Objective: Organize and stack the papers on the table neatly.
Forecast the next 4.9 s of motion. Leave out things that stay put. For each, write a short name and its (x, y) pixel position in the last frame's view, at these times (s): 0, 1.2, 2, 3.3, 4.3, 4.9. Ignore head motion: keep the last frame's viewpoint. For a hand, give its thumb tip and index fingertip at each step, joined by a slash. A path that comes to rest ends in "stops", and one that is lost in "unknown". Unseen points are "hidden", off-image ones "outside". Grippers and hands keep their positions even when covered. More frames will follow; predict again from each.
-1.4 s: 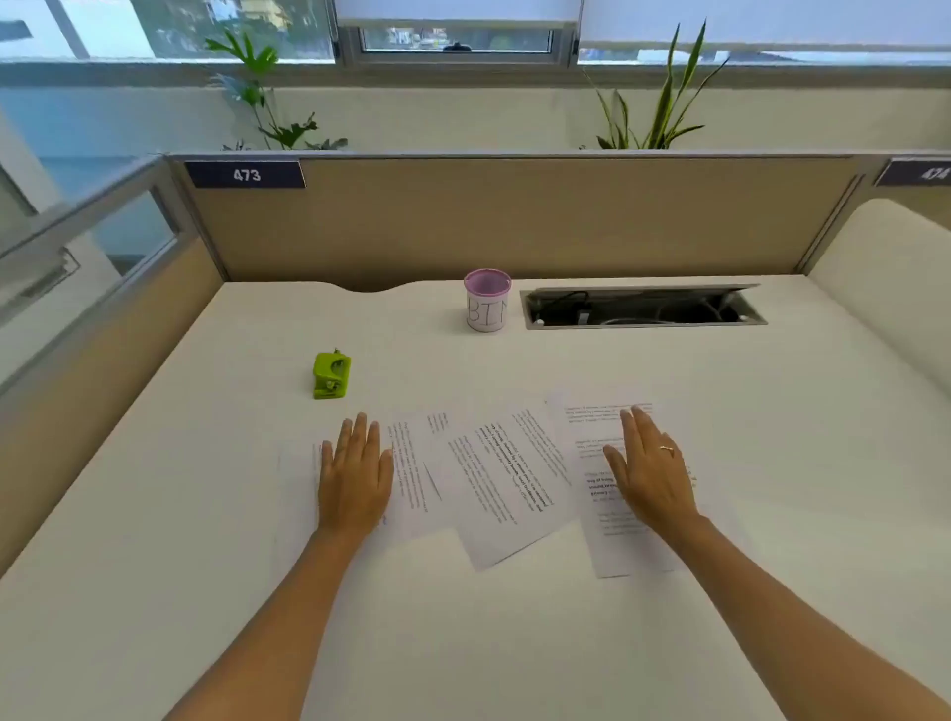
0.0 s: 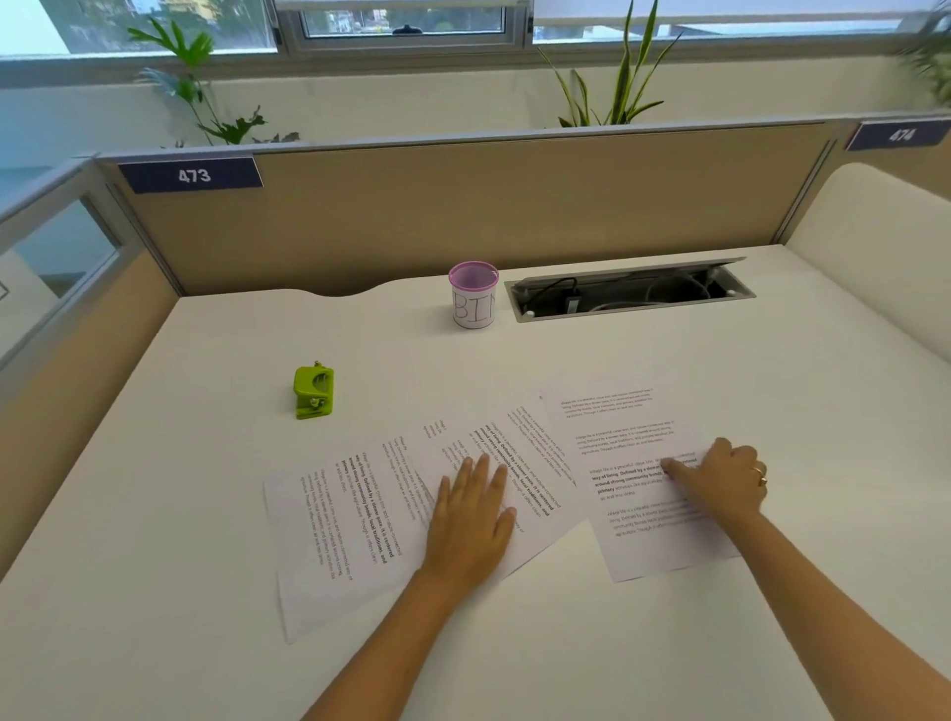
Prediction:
printed paper sheet: (642, 473) (667, 468) (625, 449) (613, 495) (577, 474) (545, 468)
printed paper sheet: (508, 479) (515, 487) (520, 455) (590, 382) (535, 350) hidden
printed paper sheet: (360, 517) (360, 517) (360, 517) (387, 506) (461, 507) hidden
left hand: (507, 505)/(497, 460) (521, 435)/(491, 397) (504, 417)/(506, 431) (405, 448)/(390, 421) (421, 455)/(429, 464) (480, 444)/(471, 425)
right hand: (663, 466)/(719, 462) (725, 468)/(732, 475) (683, 460)/(684, 462) (655, 454)/(663, 453) (618, 421)/(617, 423) (584, 432)/(596, 408)

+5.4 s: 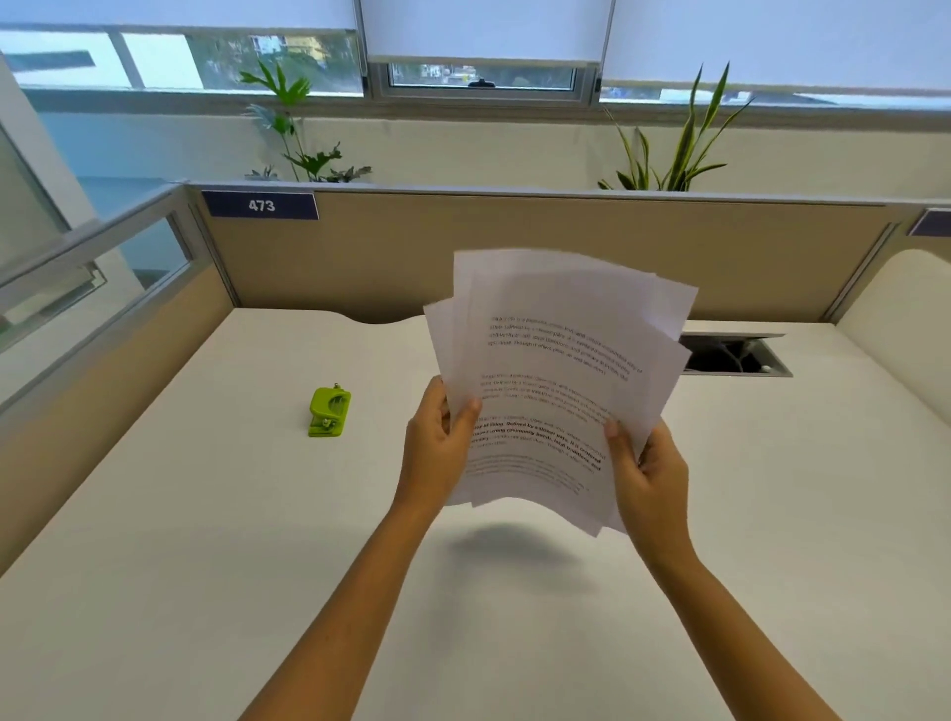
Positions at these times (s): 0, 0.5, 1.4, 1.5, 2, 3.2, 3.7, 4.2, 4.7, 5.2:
printed paper sheet: (553, 401) (549, 414) (567, 442) (550, 418) (535, 465) (542, 455) (544, 389) (536, 419) (542, 425) (571, 467)
left hand: (478, 396)/(474, 378) (477, 423)/(482, 412) (468, 393)/(480, 397) (452, 388)/(467, 392) (447, 451)/(447, 439) (500, 417)/(512, 406) (489, 387)/(497, 371) (489, 435)/(491, 422) (469, 423)/(446, 384) (501, 424)/(513, 432)
right hand: (612, 426)/(611, 411) (600, 455)/(598, 433) (650, 414)/(641, 407) (681, 393)/(677, 371) (610, 474)/(616, 457) (606, 400)/(597, 396) (600, 391)/(598, 369) (573, 440)/(574, 419) (584, 452)/(584, 436) (620, 430)/(608, 433)

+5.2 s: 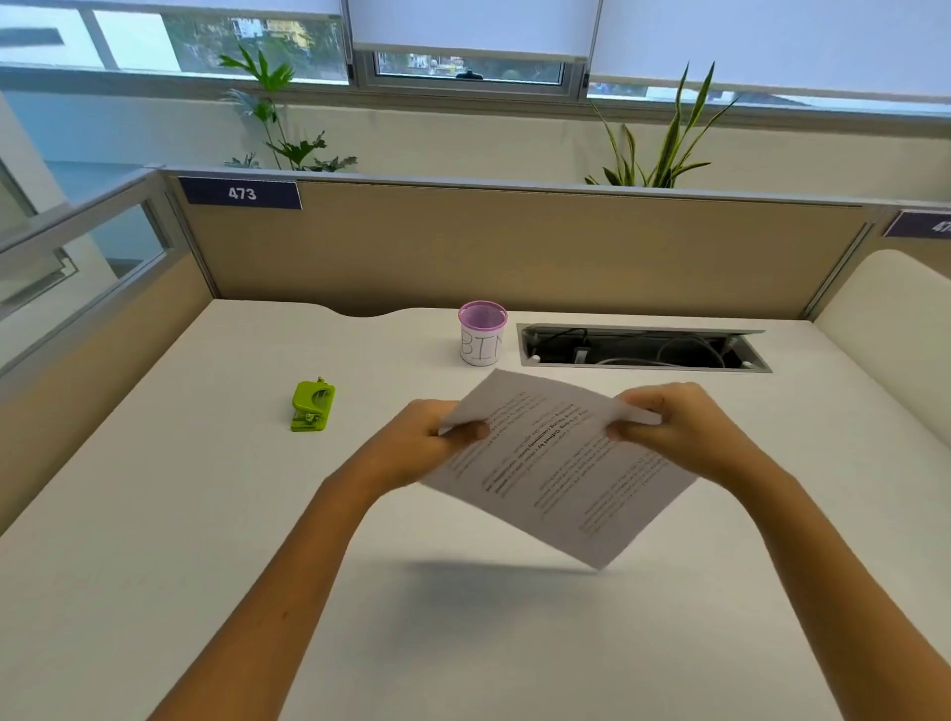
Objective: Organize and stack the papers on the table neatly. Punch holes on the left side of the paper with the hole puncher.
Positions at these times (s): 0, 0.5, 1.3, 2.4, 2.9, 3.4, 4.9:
printed paper sheet: (557, 461) (539, 432) (527, 463) (521, 461) (494, 481) (429, 507) (351, 486)
green hole puncher: (312, 404) (312, 404) (312, 404) (312, 404) (312, 404) (306, 403) (253, 477)
left hand: (488, 418)/(500, 427) (453, 425)/(459, 412) (451, 491)/(449, 478) (468, 527)/(462, 509) (300, 463)/(284, 454) (304, 387)/(295, 401) (264, 467)/(244, 483)
right hand: (606, 425)/(594, 427) (623, 441)/(619, 419) (588, 500)/(593, 477) (580, 480)/(577, 477) (549, 494)/(546, 488) (481, 524)/(477, 521) (405, 478)/(402, 473)

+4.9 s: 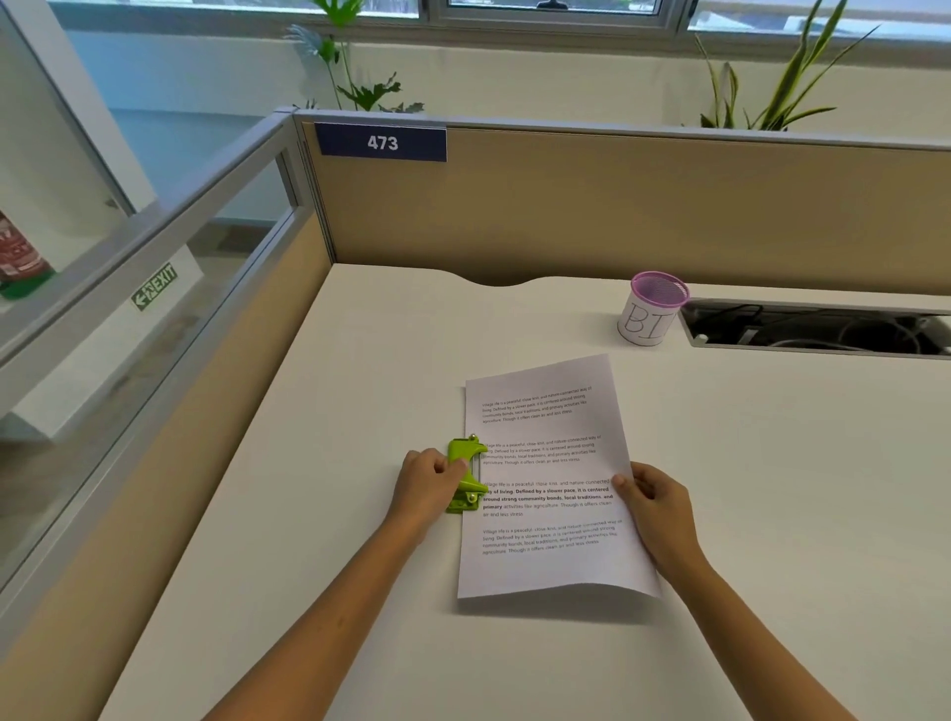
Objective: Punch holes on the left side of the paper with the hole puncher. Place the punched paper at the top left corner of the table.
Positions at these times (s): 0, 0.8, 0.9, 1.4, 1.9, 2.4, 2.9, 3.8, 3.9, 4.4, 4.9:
printed paper sheet: (550, 483) (551, 497) (552, 498) (553, 503) (547, 499) (550, 503) (551, 502) (622, 491) (635, 487) (676, 424) (655, 443)
left hand: (460, 460)/(447, 479) (465, 445)/(451, 440) (462, 433)/(451, 445) (496, 408)/(469, 390) (480, 409)/(467, 387) (482, 412)/(468, 388) (478, 406)/(474, 387) (502, 438)/(469, 394) (541, 438)/(499, 392) (630, 435)/(633, 419) (610, 475)/(608, 464)
right hand: (619, 478)/(610, 471) (618, 484)/(608, 477) (618, 485)/(607, 478) (614, 479)/(609, 473) (616, 480)/(610, 473) (620, 483)/(613, 477) (613, 480)/(613, 472) (686, 503)/(688, 499) (703, 500)/(704, 494) (737, 463)/(739, 443) (696, 492)/(708, 473)

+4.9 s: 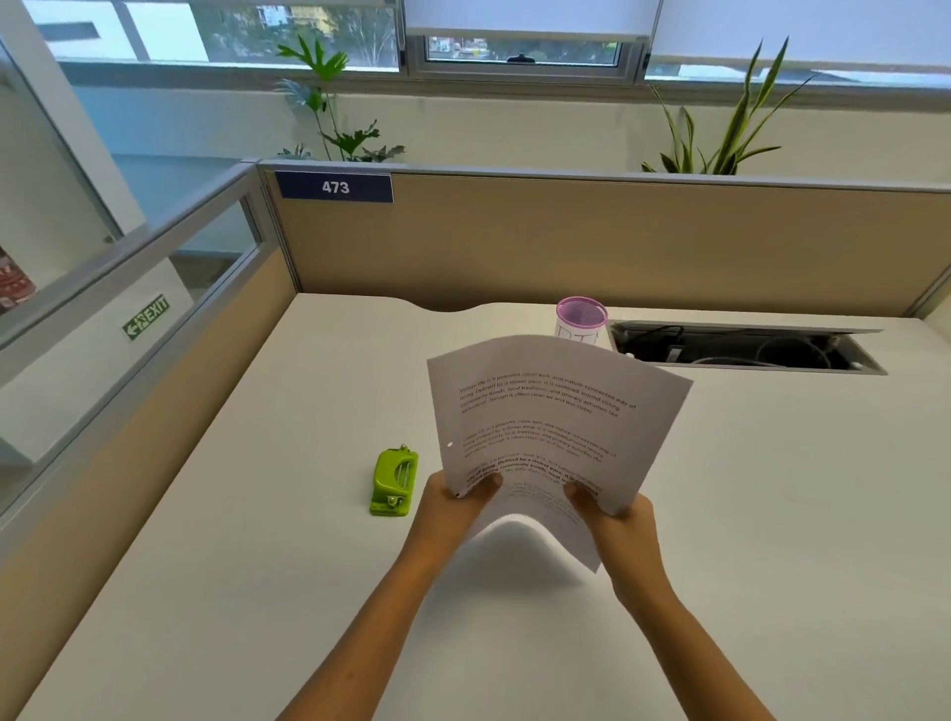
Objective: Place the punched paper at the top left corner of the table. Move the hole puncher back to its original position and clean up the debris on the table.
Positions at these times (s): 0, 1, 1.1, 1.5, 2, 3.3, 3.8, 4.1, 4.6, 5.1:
printed paper sheet: (541, 443) (434, 427) (400, 422) (316, 383) (314, 361) stops
green hole puncher: (394, 482) (394, 482) (394, 482) (394, 482) (394, 482) (394, 482) (393, 480) (369, 476) (349, 509) (388, 470)
left hand: (498, 471)/(494, 461) (374, 485)/(374, 472) (342, 480)/(343, 465) (262, 425)/(265, 413) (268, 386)/(258, 371) (315, 417)/(320, 421) (396, 466)/(372, 464) (358, 468)/(365, 476) (335, 510)/(358, 506) (376, 468)/(373, 454)
right hand: (568, 484)/(573, 466) (469, 501)/(468, 488) (437, 495)/(436, 476) (338, 435)/(340, 416) (341, 394)/(347, 386) (442, 428)/(450, 418) (510, 561)/(506, 543) (521, 575)/(513, 565) (527, 591)/(517, 580) (523, 569)/(513, 563)

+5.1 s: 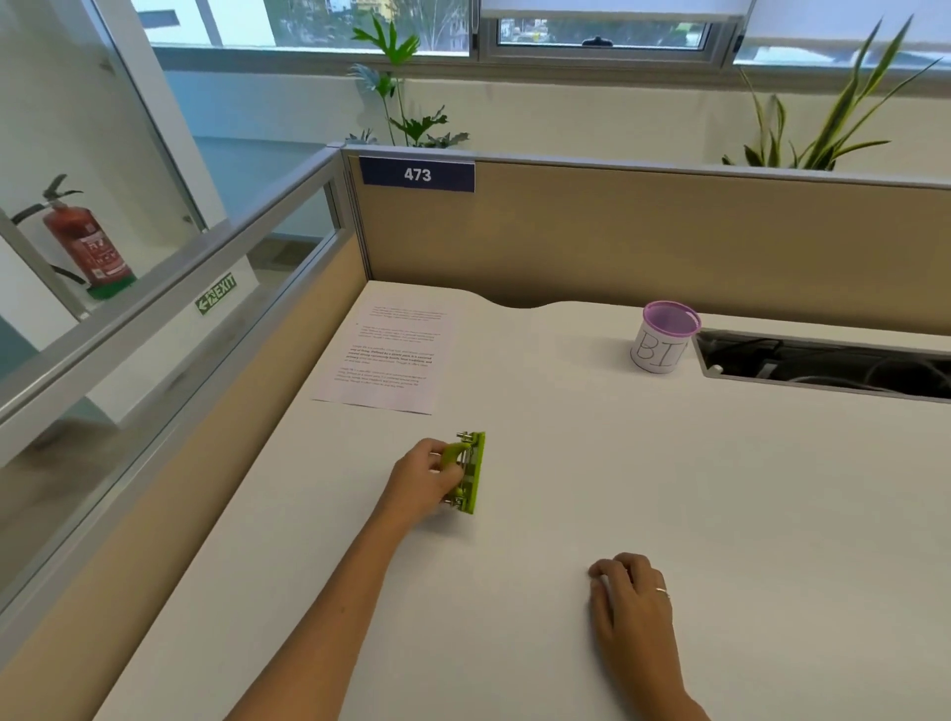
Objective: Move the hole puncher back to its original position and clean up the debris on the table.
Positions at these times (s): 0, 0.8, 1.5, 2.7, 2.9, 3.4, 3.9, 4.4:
green hole puncher: (465, 471) (487, 397) (484, 392) stops
tiny paper scraps: (473, 513) (473, 513) (473, 513) hidden hidden hidden hidden (639, 472)
left hand: (455, 468)/(451, 453) (486, 379)/(477, 376) (483, 412)/(486, 376) (405, 504)/(410, 475) (403, 505)/(409, 475) (403, 504)/(409, 477) (423, 514)/(421, 481) (515, 496)/(510, 462)
right hand: (606, 592)/(595, 584) (605, 545)/(593, 556) (603, 546)/(592, 556) (471, 489)/(465, 485) (472, 517)/(459, 515) (470, 526)/(466, 527) (569, 494)/(568, 503) (642, 476)/(638, 470)

